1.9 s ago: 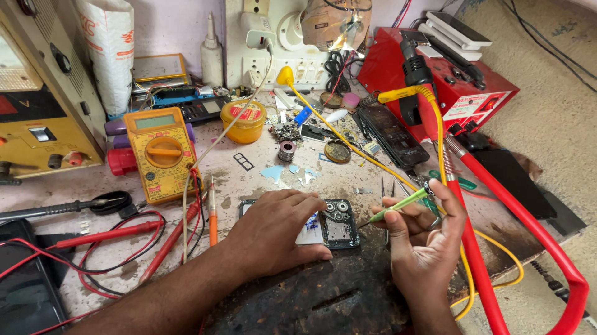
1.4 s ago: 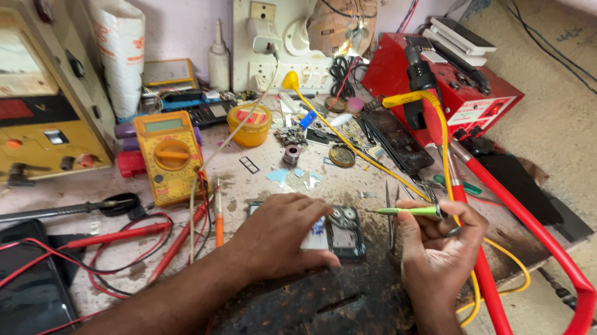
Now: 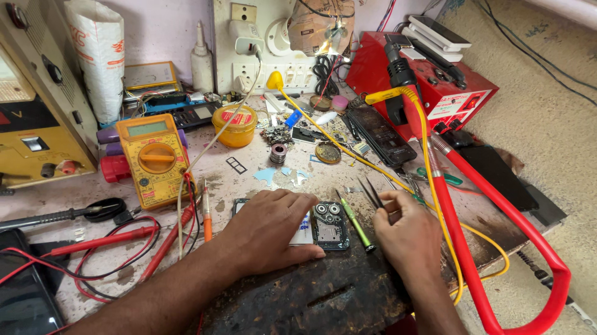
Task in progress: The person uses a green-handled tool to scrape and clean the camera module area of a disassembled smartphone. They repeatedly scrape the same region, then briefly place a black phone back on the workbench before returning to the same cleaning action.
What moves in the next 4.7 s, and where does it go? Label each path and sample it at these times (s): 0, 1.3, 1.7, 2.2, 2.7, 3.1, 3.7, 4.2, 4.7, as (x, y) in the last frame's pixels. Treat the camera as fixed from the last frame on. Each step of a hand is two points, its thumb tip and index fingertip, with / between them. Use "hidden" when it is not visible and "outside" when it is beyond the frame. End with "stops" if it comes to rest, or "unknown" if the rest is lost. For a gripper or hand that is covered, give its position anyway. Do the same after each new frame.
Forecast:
disassembled smartphone: (293, 225) (302, 223) (299, 202) (292, 203) (292, 203) (292, 204) (295, 203) (282, 177) (274, 175)
black metal tweezers: (377, 200) (379, 208) (381, 205) (382, 205) (382, 204) (384, 205) (384, 205) (366, 224) (342, 221)
left hand: (322, 256)/(313, 201) (324, 235)/(302, 222) (326, 191)/(309, 187) (320, 179)/(305, 184) (320, 180)/(305, 184) (321, 179)/(306, 184) (325, 179)/(312, 182) (299, 140)/(288, 149) (285, 137)/(278, 145)
right hand: (381, 210)/(386, 195) (369, 211)/(371, 202) (366, 207)/(368, 199) (368, 207)/(369, 199) (368, 207)/(370, 199) (368, 206)/(370, 198) (368, 206)/(370, 199) (344, 226)/(347, 215) (332, 225)/(337, 220)

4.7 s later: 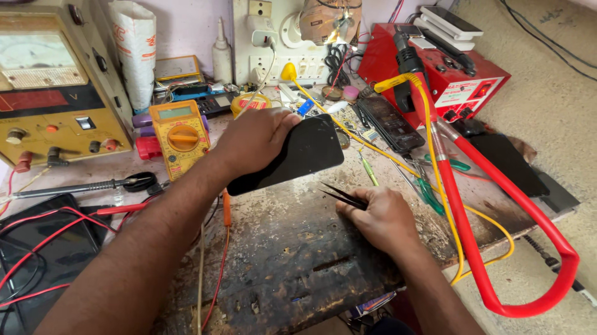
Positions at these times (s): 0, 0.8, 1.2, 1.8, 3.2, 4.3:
disassembled smartphone: (285, 156) (281, 156) (280, 158) (280, 160) (322, 181) (311, 214)
black metal tweezers: (350, 199) (352, 185) (343, 174) (364, 166) (398, 165) (394, 217)
left hand: (296, 119)/(289, 128) (293, 117)/(282, 128) (294, 122)/(287, 130) (294, 125)/(287, 129) (349, 185)/(336, 175) (338, 247)/(325, 208)
right hand: (340, 206)/(345, 201) (327, 193)/(333, 182) (325, 176)/(331, 172) (349, 174)/(356, 170) (380, 167)/(378, 163) (400, 212)/(389, 195)

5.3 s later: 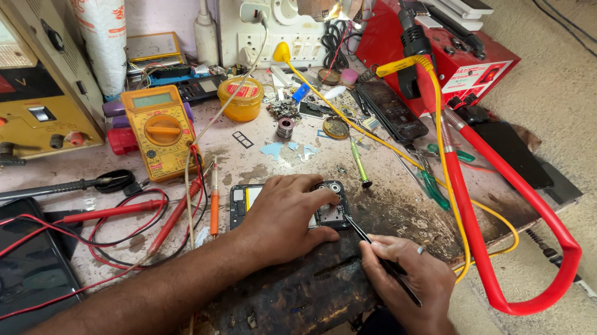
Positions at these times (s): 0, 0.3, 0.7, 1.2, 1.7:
black metal tweezers: (381, 259) (381, 258) (370, 264) (358, 243) (382, 238)
left hand: (335, 239)/(333, 200) (334, 241)/(332, 203) (331, 240)/(345, 211) (332, 239)/(343, 212) (331, 241)/(342, 201)
right hand: (365, 247)/(376, 244) (363, 246)/(373, 242) (354, 251)/(364, 247) (370, 268)/(360, 247) (365, 229)/(374, 226)

